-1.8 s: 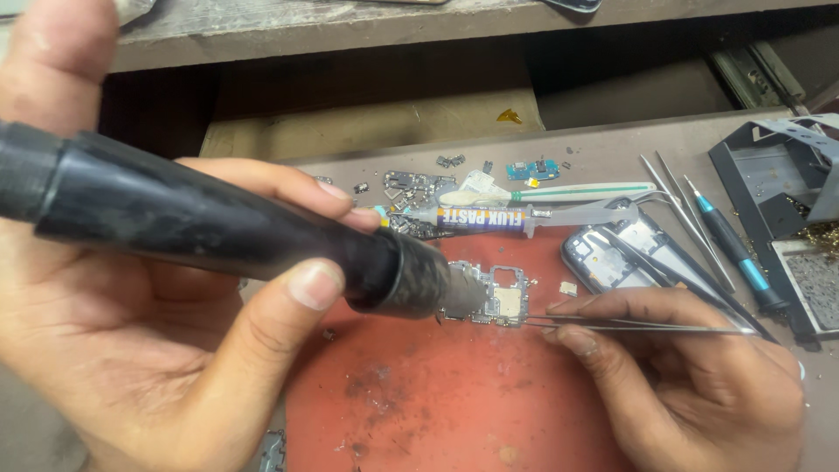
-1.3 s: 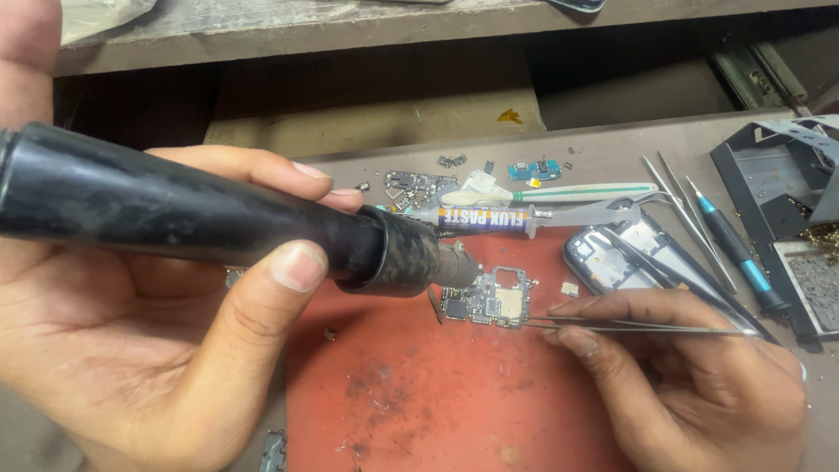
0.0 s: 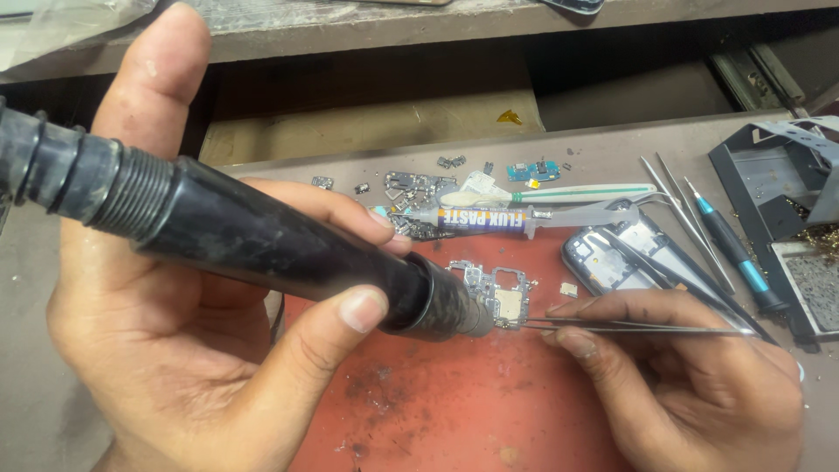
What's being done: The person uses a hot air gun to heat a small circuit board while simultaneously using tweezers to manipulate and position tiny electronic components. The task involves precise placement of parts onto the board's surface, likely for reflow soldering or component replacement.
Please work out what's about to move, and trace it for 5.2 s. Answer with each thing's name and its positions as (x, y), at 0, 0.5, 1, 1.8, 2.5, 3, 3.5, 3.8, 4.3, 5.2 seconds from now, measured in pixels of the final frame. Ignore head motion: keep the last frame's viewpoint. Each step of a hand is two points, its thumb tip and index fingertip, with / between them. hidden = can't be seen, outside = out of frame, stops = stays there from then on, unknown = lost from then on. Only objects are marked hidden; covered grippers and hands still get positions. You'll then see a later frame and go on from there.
black hot air gun: (282, 246) (279, 244) (278, 243) (265, 239) (266, 238) (266, 238) (279, 244) stops
straight metal tweezers: (638, 326) (641, 327) (639, 326) (642, 337) (638, 337) (641, 337) (652, 335) stops
left hand: (378, 267)/(161, 53) (367, 267)/(154, 61) (366, 266)/(156, 64) (360, 258)/(140, 61) (357, 256)/(137, 60) (357, 256)/(142, 61) (369, 264)/(171, 71) (367, 267)/(165, 75) (373, 269)/(168, 76) (371, 265)/(166, 68)
right hand: (578, 326)/(587, 306) (579, 329)/(587, 306) (579, 328)/(587, 304) (575, 338)/(589, 309) (573, 334)/(587, 306) (571, 333)/(592, 305) (580, 324)/(598, 304) (581, 324)/(599, 300) (583, 325)/(604, 301) (589, 327)/(609, 300)

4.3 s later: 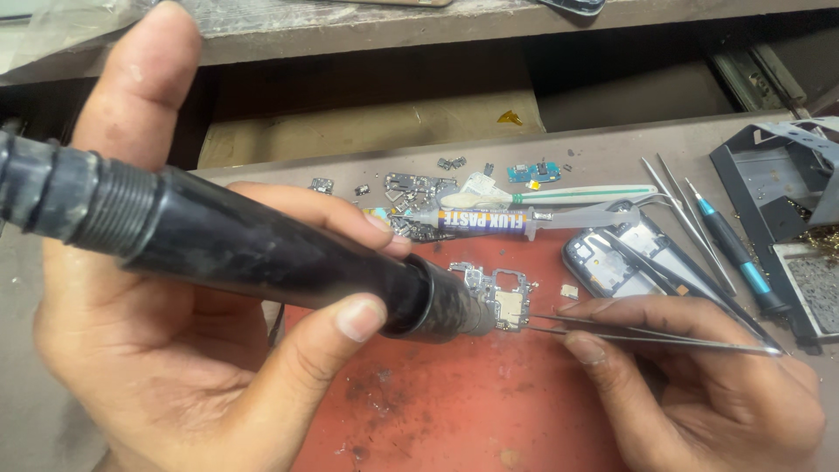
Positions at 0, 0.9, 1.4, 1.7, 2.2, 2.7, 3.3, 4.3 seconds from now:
black hot air gun: (275, 254) (273, 251) (298, 263) (299, 263) (278, 251) (301, 264) (302, 261) (301, 257)
left hand: (371, 274)/(161, 80) (369, 270)/(159, 72) (387, 282)/(187, 87) (390, 281)/(194, 91) (379, 265)/(166, 71) (390, 282)/(190, 94) (388, 276)/(199, 93) (385, 274)/(189, 67)

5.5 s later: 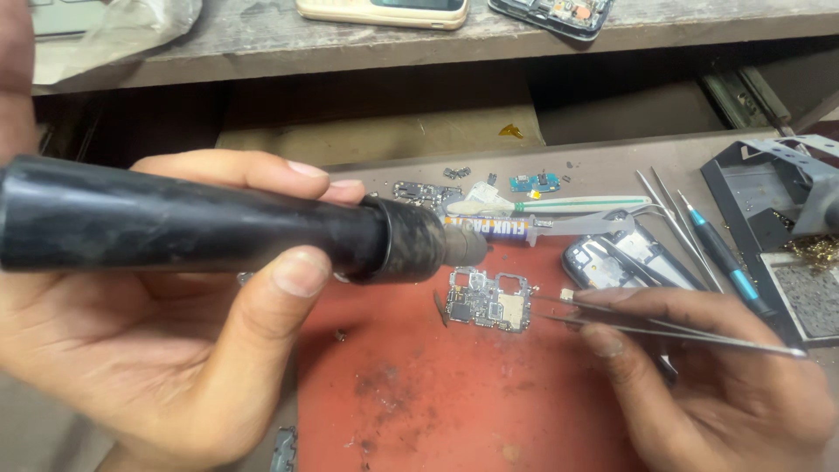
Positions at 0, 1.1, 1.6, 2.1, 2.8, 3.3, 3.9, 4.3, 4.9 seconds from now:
black hot air gun: (223, 228) (222, 213) (242, 216) (272, 228) (275, 220) (280, 214) (217, 183) (214, 188) (212, 193)
straight metal tweezers: (669, 329) (640, 212) (621, 226) (590, 224) (569, 232) (520, 243) (712, 295) (793, 299) (773, 302)
small phone circuit board: (488, 302) (488, 302) (488, 302) (500, 297) (509, 310) (501, 324) stops
left hand: (302, 227)/(118, 102) (317, 211)/(21, 48) (358, 219)/(59, 29) (398, 232)/(115, 27) (375, 231)/(132, 43) (363, 227)/(150, 41) (305, 191)/outside (298, 190)/outside (300, 195)/(20, 23)
right hand: (603, 326)/(620, 292) (600, 239)/(617, 202) (582, 244)/(589, 220) (553, 232)/(584, 225) (540, 259)/(552, 226) (501, 290)/(499, 255) (672, 318)/(688, 292) (776, 280)/(787, 310) (815, 243)/(771, 278)

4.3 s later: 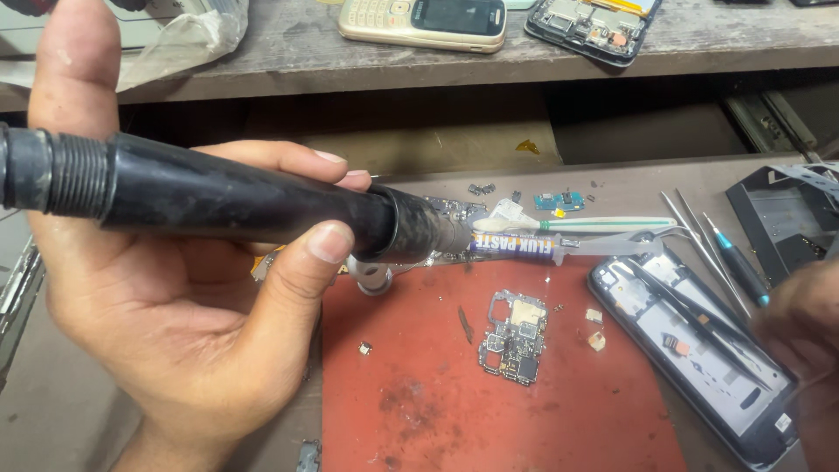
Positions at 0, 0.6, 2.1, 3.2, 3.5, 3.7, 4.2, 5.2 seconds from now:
black hot air gun: (249, 205) (247, 209) (267, 215) (273, 221) (272, 220) (271, 217) (274, 216) (327, 249)
straight metal tweezers: (815, 328) (793, 330) (631, 300) (566, 292) (619, 303) (689, 330) (647, 368) (772, 328)
left hand: (324, 207)/(73, 40) (327, 212)/(93, 58) (348, 224)/(127, 55) (355, 231)/(124, 54) (349, 227)/(128, 53) (351, 223)/(128, 52) (346, 227)/(140, 64) (405, 269)/(220, 85)
right hand: (798, 307)/(810, 339) (836, 272)/(791, 306) (613, 317)/(612, 275) (561, 316)/(551, 288) (610, 319)/(602, 288) (663, 340)/(688, 309) (629, 371)/(637, 353) (735, 337)/(754, 301)

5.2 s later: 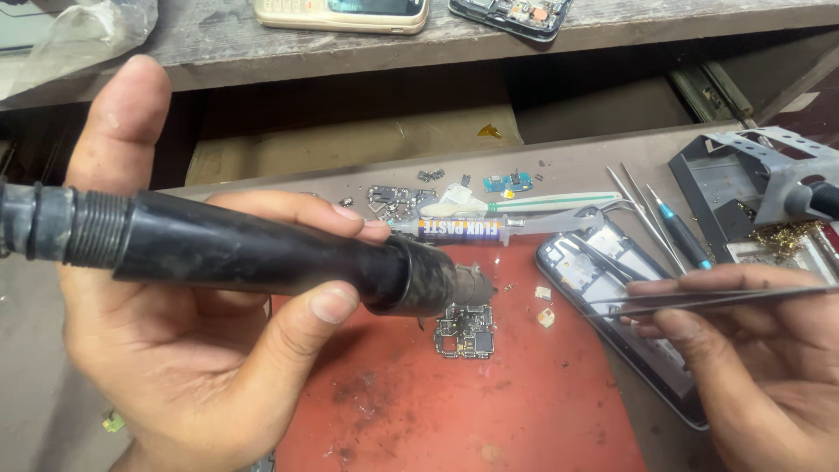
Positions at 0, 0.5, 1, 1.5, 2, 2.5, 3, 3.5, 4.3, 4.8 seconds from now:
black hot air gun: (262, 254) (258, 256) (254, 255) (249, 252) (258, 260) (244, 256) (250, 257) (246, 258) (238, 252) (229, 247)
straight metal tweezers: (714, 299) (679, 295) (677, 295) (671, 314) (653, 333) (655, 356) (646, 335) (636, 328) (638, 407) (662, 337)
left hand: (348, 270)/(125, 81) (344, 263)/(120, 83) (339, 260)/(108, 66) (332, 260)/(107, 73) (341, 268)/(120, 86) (328, 262)/(104, 82) (339, 268)/(104, 83) (333, 263)/(95, 83) (321, 255)/(72, 74) (318, 243)/(68, 62)
right hand: (682, 311)/(698, 275) (643, 312)/(649, 281) (642, 313)/(648, 283) (637, 333)/(638, 303) (620, 347)/(633, 313) (621, 353)/(644, 333) (617, 344)/(633, 317) (611, 346)/(624, 315) (599, 378)/(610, 368) (635, 341)/(652, 320)

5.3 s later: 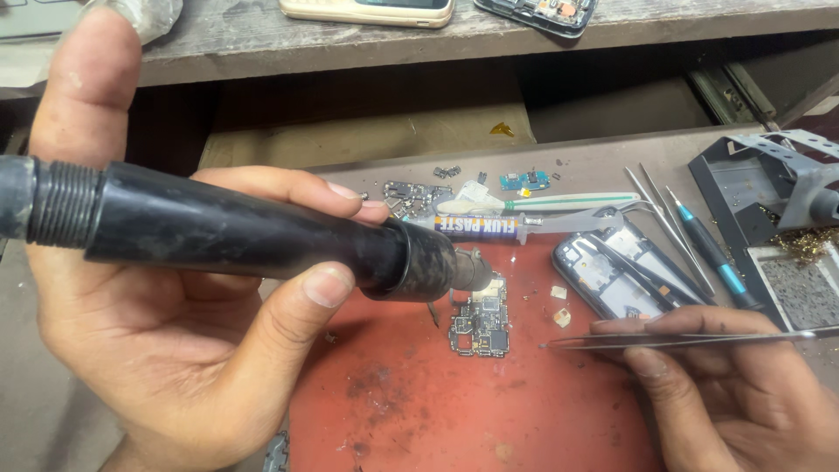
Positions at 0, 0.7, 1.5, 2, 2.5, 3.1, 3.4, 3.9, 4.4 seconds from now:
black hot air gun: (249, 235) (251, 237) (221, 239) (264, 262) (268, 269) (224, 249) (244, 263) (273, 269) (277, 274)
straight metal tweezers: (679, 341) (674, 344) (619, 350) (602, 360) (601, 367) (604, 366) (635, 366) (634, 360) (631, 354)
left hand: (331, 239)/(103, 62) (340, 240)/(107, 48) (303, 260)/(131, 68) (349, 283)/(186, 91) (349, 293)/(204, 107) (318, 263)/(159, 93) (330, 283)/(155, 89) (357, 299)/(218, 111) (361, 304)/(221, 120)
right hand: (652, 343)/(671, 321) (647, 344)/(664, 323) (577, 353)/(594, 329) (579, 357)/(597, 342) (565, 362)/(590, 343) (568, 360)/(590, 341) (585, 353)/(608, 341) (587, 349)/(612, 335) (590, 349)/(613, 330)

